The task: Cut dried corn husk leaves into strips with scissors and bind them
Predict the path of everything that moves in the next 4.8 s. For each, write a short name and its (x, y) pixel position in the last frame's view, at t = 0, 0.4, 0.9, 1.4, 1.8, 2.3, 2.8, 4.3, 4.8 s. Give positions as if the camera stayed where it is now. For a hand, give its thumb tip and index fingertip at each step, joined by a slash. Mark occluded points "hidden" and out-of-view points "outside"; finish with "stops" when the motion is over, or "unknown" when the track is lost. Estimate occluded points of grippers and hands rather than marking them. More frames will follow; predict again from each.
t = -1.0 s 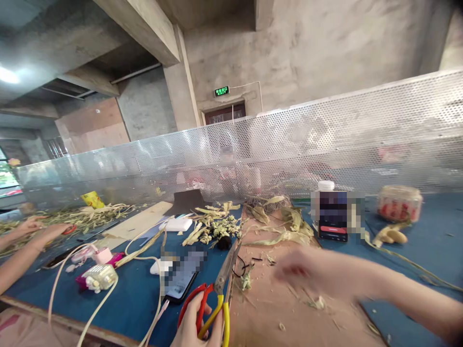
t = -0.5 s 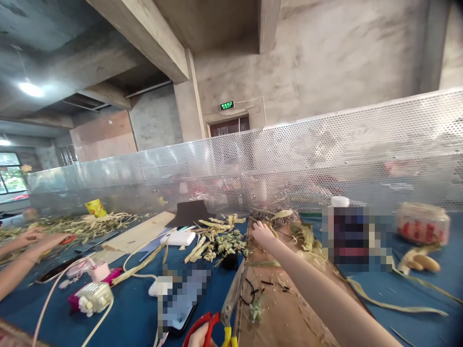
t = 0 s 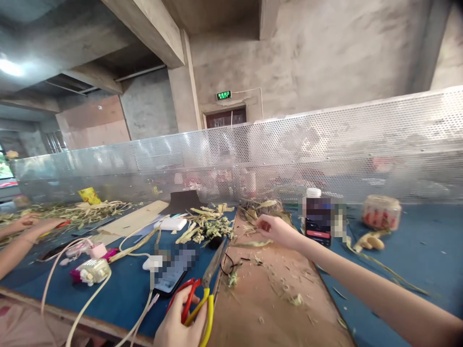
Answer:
red and yellow handled scissors: (206, 282) (253, 289) (263, 287) (265, 289) (264, 287) (277, 282) (281, 285) (276, 283) (276, 282)
small greenish dried husk bundle: (295, 300) (295, 300) (287, 285) (286, 284) (285, 285) (287, 289) (291, 288) (297, 284) (296, 283)
left hand: (202, 302)/(194, 292) (257, 306)/(244, 294) (268, 303)/(253, 293) (268, 305)/(256, 293) (266, 303)/(253, 290) (291, 301)/(266, 287) (295, 305)/(271, 289) (294, 308)/(267, 291) (290, 306)/(266, 291)
right hand: (258, 230)/(258, 229) (293, 272)/(284, 252) (302, 276)/(294, 275) (298, 286)/(290, 280) (298, 284)/(292, 280) (308, 286)/(298, 283) (308, 298)/(294, 292) (303, 301)/(293, 295) (307, 307)/(295, 303)

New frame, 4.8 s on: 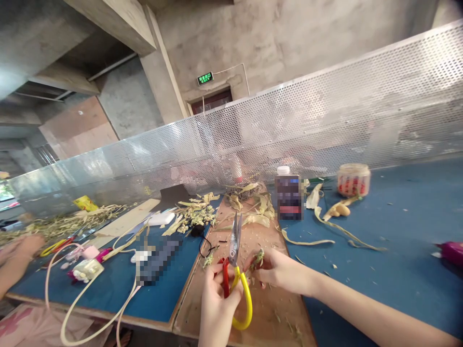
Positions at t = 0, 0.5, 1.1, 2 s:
red and yellow handled scissors: (234, 261) (223, 265) (235, 279) (235, 280)
small greenish dried husk bundle: (258, 258) (267, 239) (280, 234) (285, 240)
left hand: (243, 279)/(227, 269) (231, 278)/(218, 275) (239, 292)/(228, 284) (238, 295)/(232, 284)
right hand: (256, 278)/(245, 277) (257, 246)/(254, 242) (265, 233)/(262, 231) (270, 238)/(267, 239)

